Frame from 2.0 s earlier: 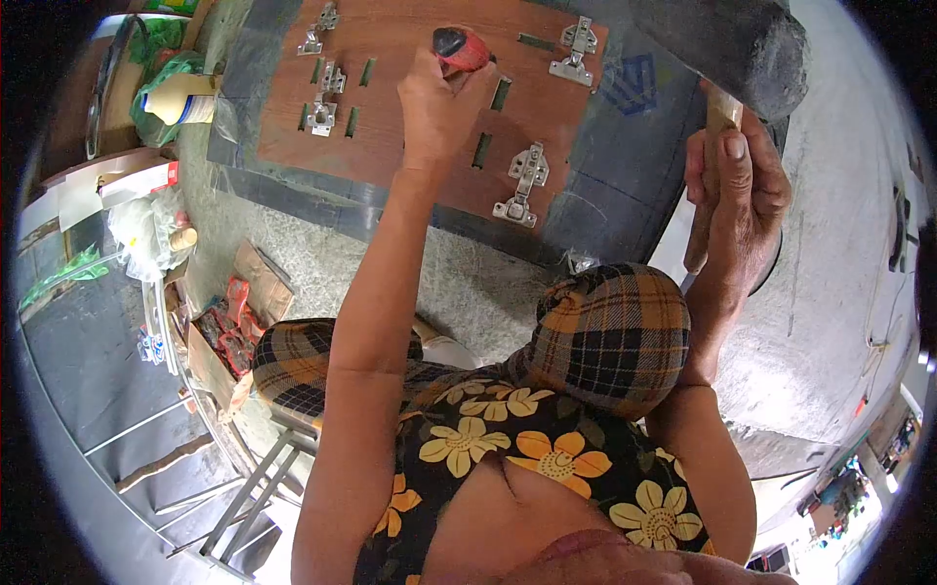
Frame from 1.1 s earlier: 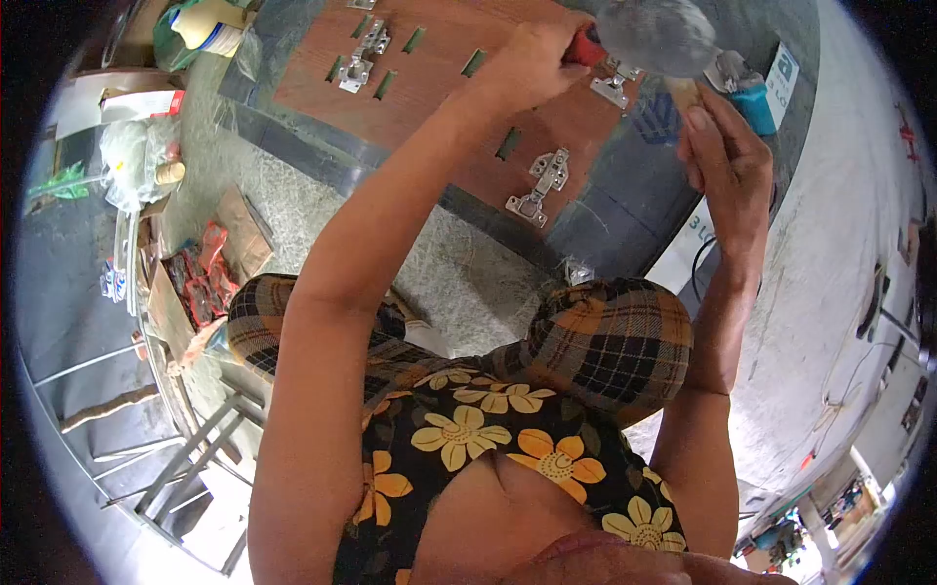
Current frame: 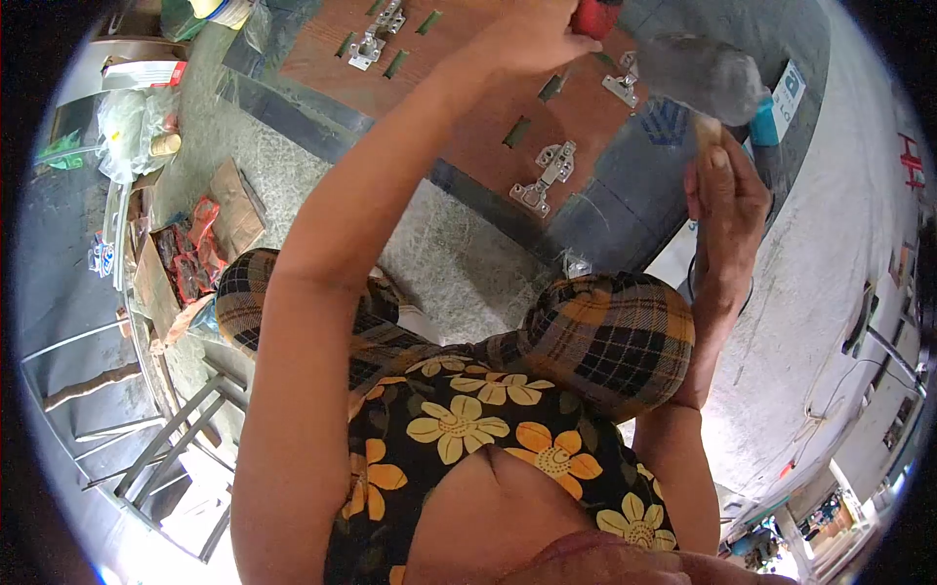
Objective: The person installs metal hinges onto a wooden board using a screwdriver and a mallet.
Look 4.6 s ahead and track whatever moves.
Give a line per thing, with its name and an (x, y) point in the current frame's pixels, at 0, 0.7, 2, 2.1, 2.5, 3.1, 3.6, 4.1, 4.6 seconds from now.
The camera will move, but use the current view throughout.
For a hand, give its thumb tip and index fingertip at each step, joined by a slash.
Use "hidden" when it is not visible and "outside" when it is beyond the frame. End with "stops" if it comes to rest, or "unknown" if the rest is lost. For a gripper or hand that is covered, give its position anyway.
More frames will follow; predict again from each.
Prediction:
red-handled screwdriver: (591, 20) (588, 47) (574, 54) (577, 54) (576, 51) (552, 59) (522, 50) (541, 62) (541, 73)
rubber mallet with wooden handle: (706, 123) (715, 125) (657, 87) (661, 89) (656, 83) (705, 87) (699, 119) (699, 123) (624, 90)
left hand: (596, 46)/(583, 12) (583, 69)/(588, 21) (594, 62)/(573, 18) (591, 67)/(575, 23) (584, 58)/(567, 29) (562, 19)/(524, 7) (537, 68)/(489, 36) (565, 77)/(532, 40) (554, 87)/(531, 70)
right hand: (714, 143)/(704, 121) (723, 151)/(717, 121) (662, 116)/(661, 85) (673, 113)/(666, 73) (668, 109)/(668, 76) (710, 115)/(715, 88) (700, 138)/(698, 107) (700, 144)/(698, 112) (637, 124)/(646, 84)

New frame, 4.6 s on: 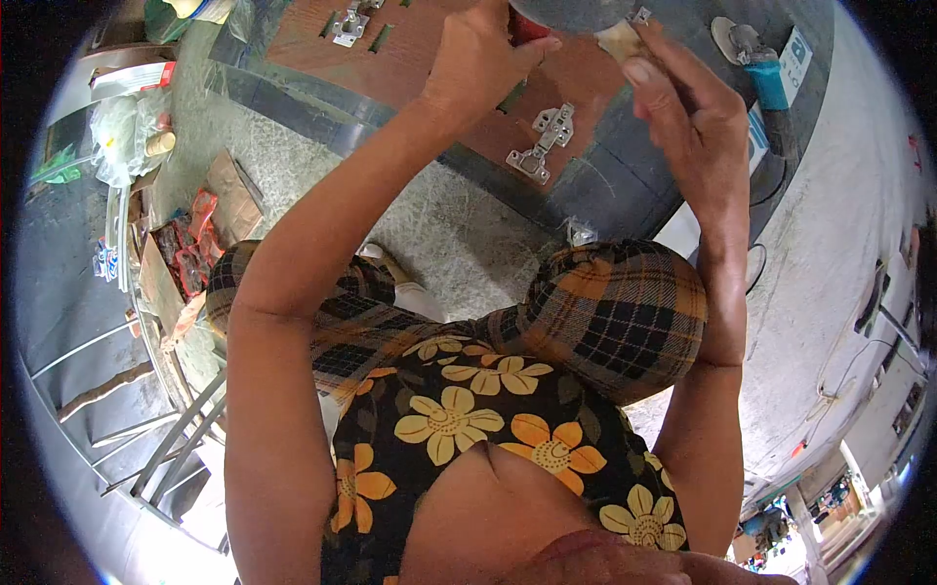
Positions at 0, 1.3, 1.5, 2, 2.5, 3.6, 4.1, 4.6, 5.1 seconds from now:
red-handled screwdriver: (527, 31) (506, 35) (505, 35) (506, 52) hidden (490, 42) hidden hidden hidden
rubber mallet with wooden handle: (615, 37) (641, 73) (644, 70) (614, 63) (595, 68) (629, 64) (573, 56) (565, 55) outside
left hand: (542, 44)/(516, 28) (539, 50)/(505, 11) (534, 49)/(501, 9) (537, 75)/(519, 32) (523, 65)/(518, 24) (507, 64)/(469, 31) (514, 67)/(505, 25) (516, 64)/(511, 28) outside
right hand: (631, 71)/(639, 31) (654, 102)/(652, 63) (653, 98)/(650, 56) (629, 95)/(629, 48) (608, 106)/(609, 54) (645, 89)/(647, 52) (592, 95)/(585, 42) (589, 90)/(586, 37) (631, 2)/outside

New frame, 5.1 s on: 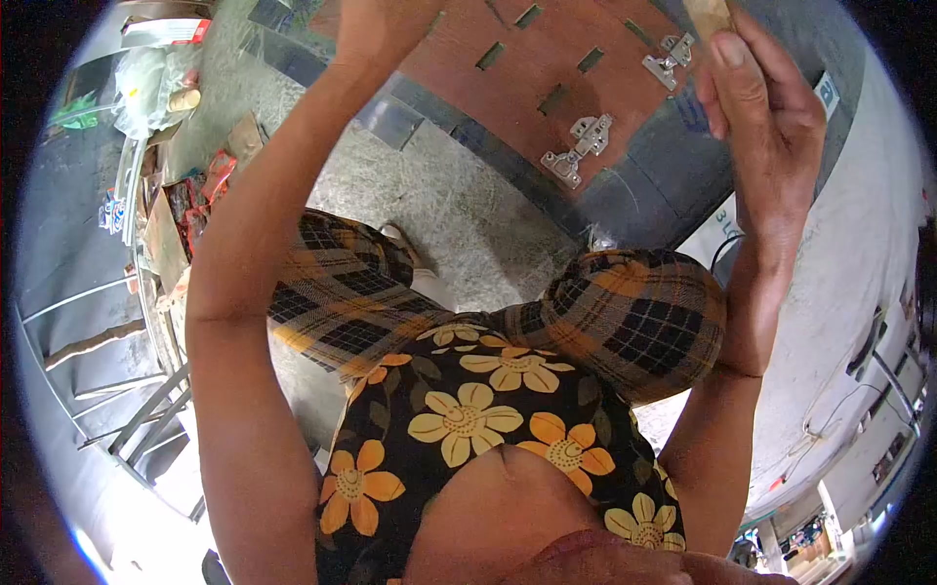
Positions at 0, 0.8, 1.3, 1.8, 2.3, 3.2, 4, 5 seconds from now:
red-handled screwdriver: hidden (435, 2) (445, 4) (444, 8) (448, 11) outside (466, 20) (468, 21)
rubber mallet with wooden handle: (707, 13) outside outside outside outside outside outside outside
left hand: outside (454, 14)/outside (462, 17)/outside (463, 15)/(433, 1) (464, 18)/outside (473, 14)/outside (494, 39)/(461, 4) (498, 42)/(458, 22)
right hand: (715, 36)/outside outside outside outside outside outside outside outside

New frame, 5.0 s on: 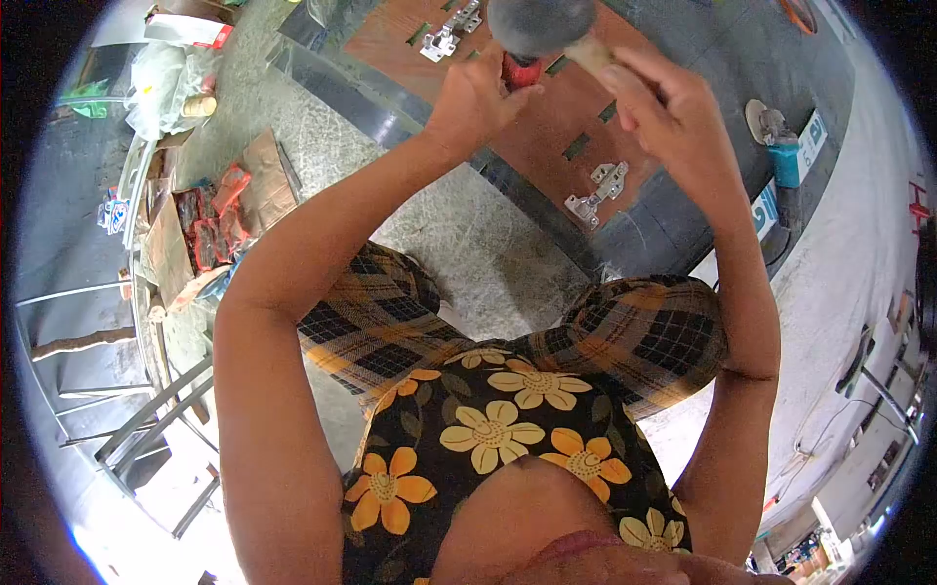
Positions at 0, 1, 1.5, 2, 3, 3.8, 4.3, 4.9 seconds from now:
red-handled screwdriver: (521, 72) outside (563, 1) (560, 5) outside (591, 7) (585, 9) (583, 10)
rubber mallet with wooden handle: (584, 51) (693, 18) (688, 16) (683, 15) outside (662, 8) (656, 8) (650, 6)
left hand: (546, 95)/(510, 70) (552, 4)/outside (573, 17)/outside (570, 19)/outside (583, 6)/outside (598, 19)/(582, 3) (597, 27)/(576, 12) (591, 23)/outside
right hand: (613, 72)/(598, 46) (708, 39)/(688, 31) (700, 35)/(685, 25) (696, 32)/(679, 21) (641, 20)/(636, 8) (677, 32)/(666, 16) (669, 32)/(662, 16) (667, 28)/(659, 11)

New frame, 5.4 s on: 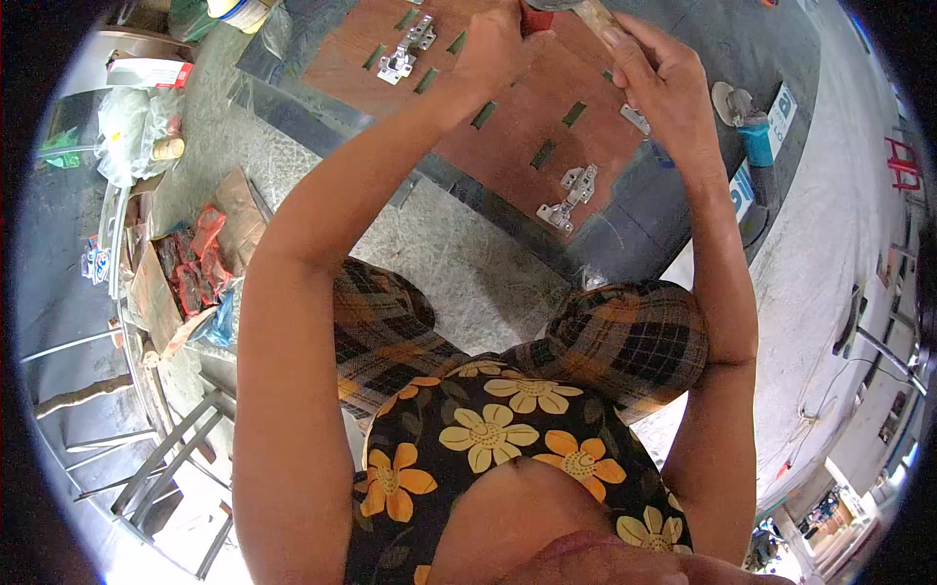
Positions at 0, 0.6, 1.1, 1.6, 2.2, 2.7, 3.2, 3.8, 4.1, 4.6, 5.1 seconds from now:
red-handled screwdriver: (537, 20) (527, 4) outside outside (639, 43) (657, 53) (666, 59) (636, 33) (653, 59) (659, 45) (653, 48)
rubber mallet with wooden handle: (590, 13) (635, 29) (760, 215) hidden hidden hidden hidden hidden hidden hidden hidden
left hand: (545, 29)/(526, 15) (548, 22)/(525, 24) (550, 3)/outside (584, 17)/(565, 14) (641, 60)/(637, 55) (663, 75)/(658, 63) (676, 80)/(672, 64) (640, 45)/(632, 39) (663, 44)/(654, 32) (667, 55)/(657, 46) (654, 57)/(648, 50)
right hand: (615, 35)/(611, 18) (655, 53)/(645, 36) (804, 81)/(773, 80) (768, 73)/(743, 73) (781, 83)/(761, 72) (778, 86)/(760, 77) (745, 88)/(735, 89) (757, 85)/(746, 88) (778, 91)/(764, 90) (764, 83)/(750, 85) (760, 82)/(748, 86)

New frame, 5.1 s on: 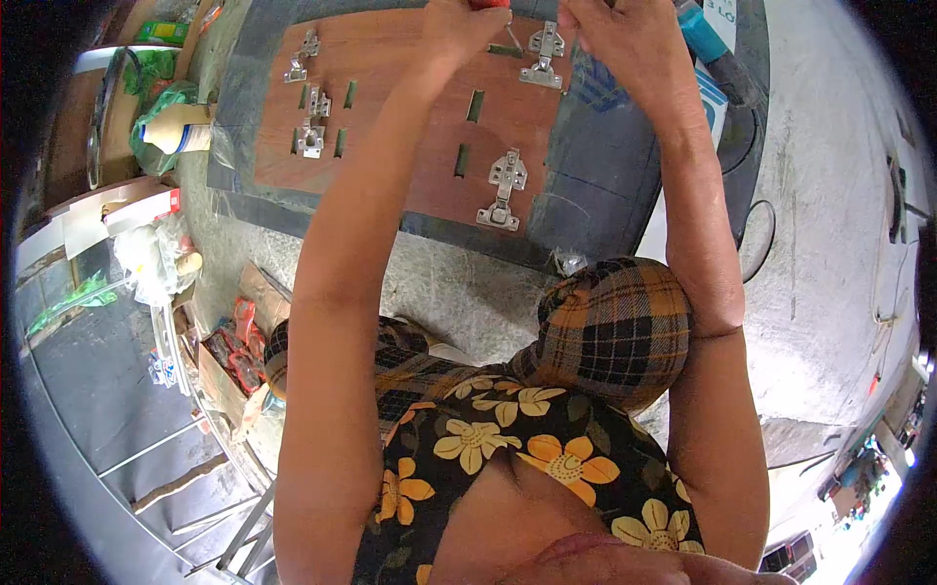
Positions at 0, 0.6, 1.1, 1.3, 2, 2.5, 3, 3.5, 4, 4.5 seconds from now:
red-handled screwdriver: (493, 4) (509, 6) (477, 17) (483, 24) (482, 33) (482, 30) (481, 27) (480, 36) (480, 40) (474, 37)
left hand: (502, 13)/(490, 9) (526, 6)/outside outside outside/(460, 2) (479, 4)/(466, 4) outside outside (472, 9)/(459, 7) (473, 9)/(459, 13) outside
right hand: outside outside/(546, 1) outside outside outside outside outside outside/(521, 3) stops

